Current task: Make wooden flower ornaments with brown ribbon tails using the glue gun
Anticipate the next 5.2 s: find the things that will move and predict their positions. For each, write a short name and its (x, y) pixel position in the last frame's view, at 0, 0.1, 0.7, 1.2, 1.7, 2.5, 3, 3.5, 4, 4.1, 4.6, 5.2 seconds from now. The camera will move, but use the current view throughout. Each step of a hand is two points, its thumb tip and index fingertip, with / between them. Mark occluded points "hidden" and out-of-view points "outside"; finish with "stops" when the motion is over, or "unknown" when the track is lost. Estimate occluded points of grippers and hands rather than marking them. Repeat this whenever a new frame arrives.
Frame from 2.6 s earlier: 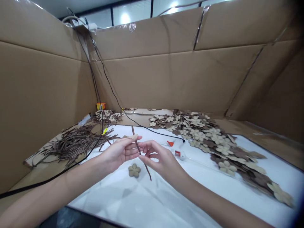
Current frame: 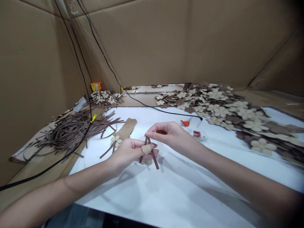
brown ribbon strip: (148, 142) (148, 142) (147, 143) (148, 149) (146, 150) (136, 145) (137, 150) (132, 161) (137, 168) (137, 166) (136, 169) (137, 170)
tan five-petal wooden flower: (146, 160) (146, 160) (146, 160) (146, 160) (146, 160) (146, 160) (145, 158) (150, 157) stops
left hand: (157, 144)/(158, 150) (158, 145)/(158, 153) (145, 137)/(153, 140) (151, 139)/(152, 141) (151, 138)/(149, 144) (143, 134)/(141, 138) (148, 138)/(142, 144) (150, 153)/(141, 157) (153, 157)/(147, 162) (154, 157)/(147, 162) (151, 155)/(145, 162) (153, 157)/(144, 165)
right hand: (145, 134)/(147, 139) (145, 134)/(147, 140) (147, 131)/(147, 139) (148, 132)/(148, 139) (148, 133)/(150, 141) (153, 131)/(145, 133) (152, 158)/(143, 153) (157, 152)/(161, 158) (152, 154)/(151, 157) (152, 151)/(151, 156) (151, 151)/(150, 156) (150, 153)/(151, 159)

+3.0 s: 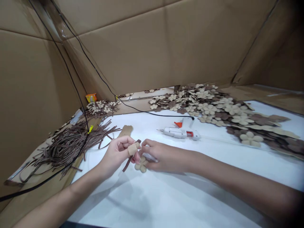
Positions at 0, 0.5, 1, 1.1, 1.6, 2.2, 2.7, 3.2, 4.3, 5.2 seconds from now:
brown ribbon strip: (131, 157) (128, 169) (134, 176) (134, 174) (133, 177) (134, 178) (135, 175) (136, 170) hidden (135, 166)
tan five-petal wooden flower: (142, 164) (146, 163) stops
left hand: (140, 145)/(137, 150) (144, 159)/(137, 164) (149, 162)/(144, 169) (149, 162)/(144, 169) (147, 161)/(142, 169) (149, 162)/(142, 172) (148, 166)/(141, 171) (148, 164)/(142, 169) unknown
right hand: (149, 164)/(140, 159) (153, 157)/(158, 162) (147, 159)/(148, 162) (147, 157)/(148, 162) (146, 157)/(146, 162) (147, 159)/(148, 165) (150, 159)/(151, 164) (150, 160)/(150, 162) (148, 165)/(148, 156) (150, 165)/(152, 159)

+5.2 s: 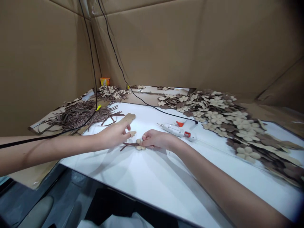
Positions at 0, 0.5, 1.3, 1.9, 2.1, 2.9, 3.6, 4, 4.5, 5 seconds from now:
left hand: (136, 133)/(131, 134) (136, 130)/(134, 134) (128, 149)/(141, 146) (139, 148)/(137, 145) (142, 144)/(141, 146) (138, 140)/(139, 145) (141, 136)/(137, 145) (140, 136)/(136, 145) (140, 137)/(136, 144) (139, 145)/(141, 140)
right hand: (142, 148)/(145, 144) (142, 147)/(146, 144) (144, 146)/(146, 144) (148, 145)/(151, 143) (152, 146)/(150, 140) (142, 127)/(137, 132) (144, 137)/(137, 137) (144, 145)/(141, 114) (143, 141)/(142, 143) (142, 135)/(145, 139)

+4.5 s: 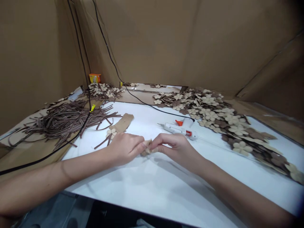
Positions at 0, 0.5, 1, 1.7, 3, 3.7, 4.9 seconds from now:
brown ribbon strip: (135, 153) (136, 152) hidden hidden (129, 163) hidden hidden
tan five-petal wooden flower: (146, 149) (144, 148) (143, 146) (143, 144) (145, 148) stops
left hand: (146, 143)/(140, 150) (146, 152)/(146, 144) (146, 146)/(142, 147) (142, 147)/(143, 148) (144, 142)/(141, 147) (144, 144)/(139, 151) (143, 145)/(136, 153)
right hand: (151, 148)/(151, 150) (150, 141)/(152, 145) (147, 142)/(150, 147) (156, 128)/(161, 139) (152, 145)/(154, 142) (153, 142)/(155, 137) (150, 150)/(149, 138)

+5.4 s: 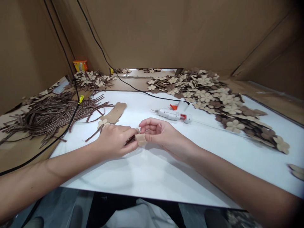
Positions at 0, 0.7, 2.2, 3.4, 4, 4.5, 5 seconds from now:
left hand: (137, 139)/(132, 138) (133, 132)/(130, 139) (133, 135)/(131, 145) (131, 129)/(129, 133) (133, 132)/(131, 138) (129, 130)/(127, 136) (134, 131)/(129, 139)
right hand: (140, 136)/(140, 127) (134, 137)/(136, 133) (137, 141)/(137, 137) (137, 133)/(136, 134) (136, 137)/(140, 134) (141, 145)/(145, 141) (134, 134)/(136, 136)

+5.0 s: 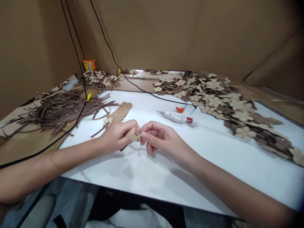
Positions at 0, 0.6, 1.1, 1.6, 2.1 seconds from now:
left hand: (139, 130)/(133, 138) (142, 127)/(134, 138) (141, 123)/(133, 136) (145, 130)/(139, 138) (139, 136)/(139, 140)
right hand: (140, 133)/(141, 135) (144, 139)/(148, 140) (143, 131)/(141, 129) (143, 133)/(144, 136) (138, 138)/(142, 139)

